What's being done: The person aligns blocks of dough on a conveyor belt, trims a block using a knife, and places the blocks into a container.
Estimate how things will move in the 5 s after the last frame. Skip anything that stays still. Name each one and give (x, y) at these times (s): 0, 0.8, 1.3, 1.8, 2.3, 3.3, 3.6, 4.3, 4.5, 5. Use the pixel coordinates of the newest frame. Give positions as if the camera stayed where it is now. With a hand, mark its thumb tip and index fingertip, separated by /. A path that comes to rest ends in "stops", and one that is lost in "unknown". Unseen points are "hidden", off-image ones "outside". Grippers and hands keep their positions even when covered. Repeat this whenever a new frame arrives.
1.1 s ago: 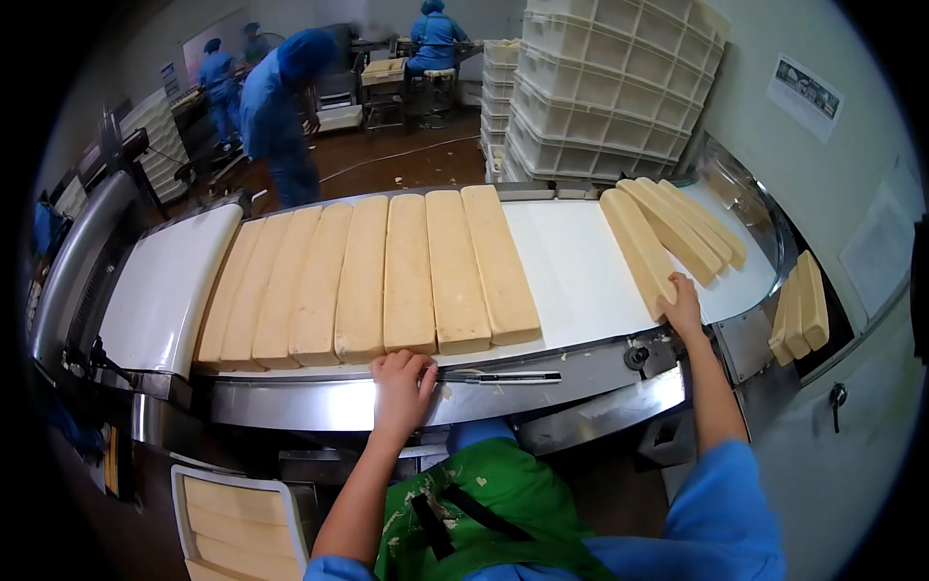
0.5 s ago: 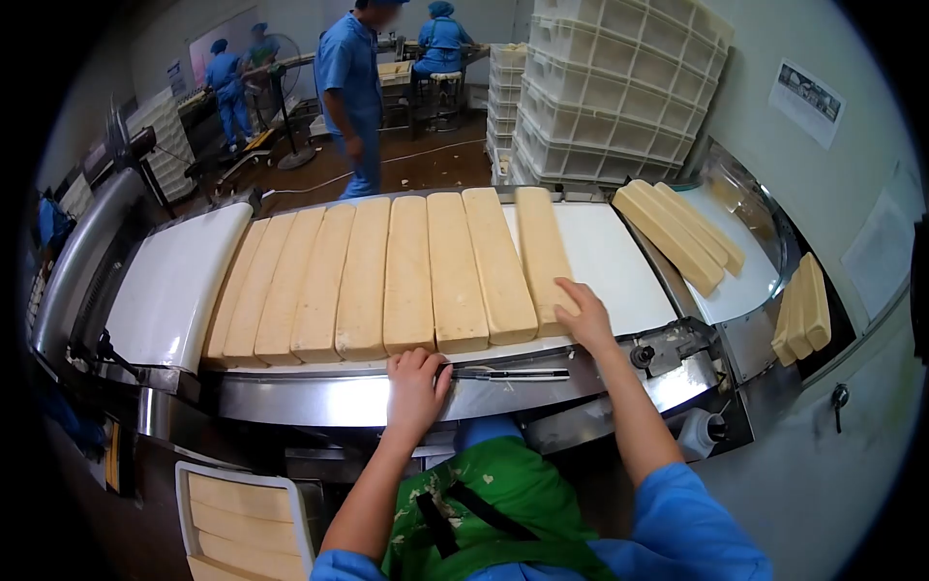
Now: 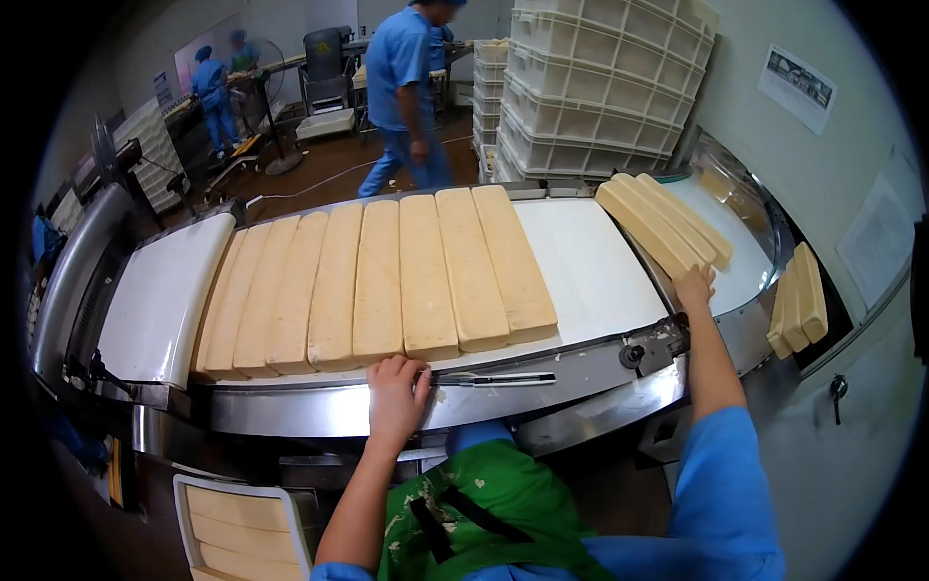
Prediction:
long pale dough block: (649, 231) (583, 255) (485, 259) stops
long pale dough block: (668, 219) (668, 219) (650, 229) (643, 252) (604, 246) (520, 252) stops
long pale dough block: (690, 218) (690, 218) (690, 218) (690, 218) (690, 218) (648, 225) (637, 238) (548, 251) (531, 258) (526, 298)
left hand: (429, 374)/(423, 370) (429, 376)/(423, 371) (425, 373)/(421, 371) (427, 376)/(421, 372) (426, 376)/(421, 372) (517, 367)/(506, 339) (516, 365)/(501, 341) (427, 375)/(417, 364) (419, 376)/(412, 372) (415, 378)/(408, 381)
right hand: (675, 272)/(696, 252) (595, 312)/(605, 279) (667, 275)/(687, 253) (679, 284)/(689, 278) (582, 296)/(609, 268) (667, 274)/(685, 255) (671, 274)/(675, 267) (569, 299)/(575, 276) (567, 308)/(571, 285) (555, 337)/(575, 312)

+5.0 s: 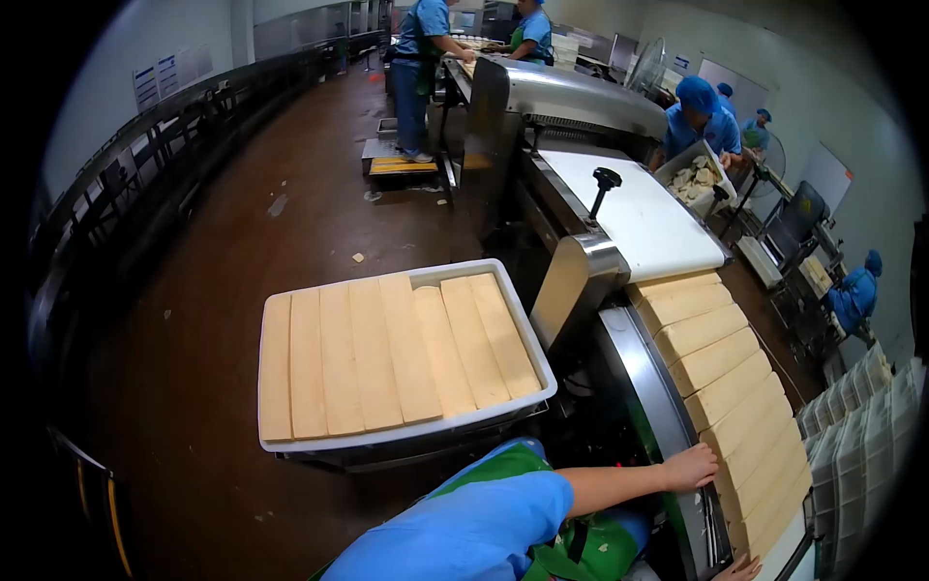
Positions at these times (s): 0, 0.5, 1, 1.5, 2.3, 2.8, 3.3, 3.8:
long pale dough block: (777, 520) (775, 513) (774, 500) stops
left hand: (709, 479)/(705, 475) (708, 480)/(707, 476) (704, 482)/(705, 479) (626, 467)/(625, 468) (627, 469)/(624, 470) (589, 449)/(595, 458) (589, 443)/(588, 444) (551, 439)/(553, 446)

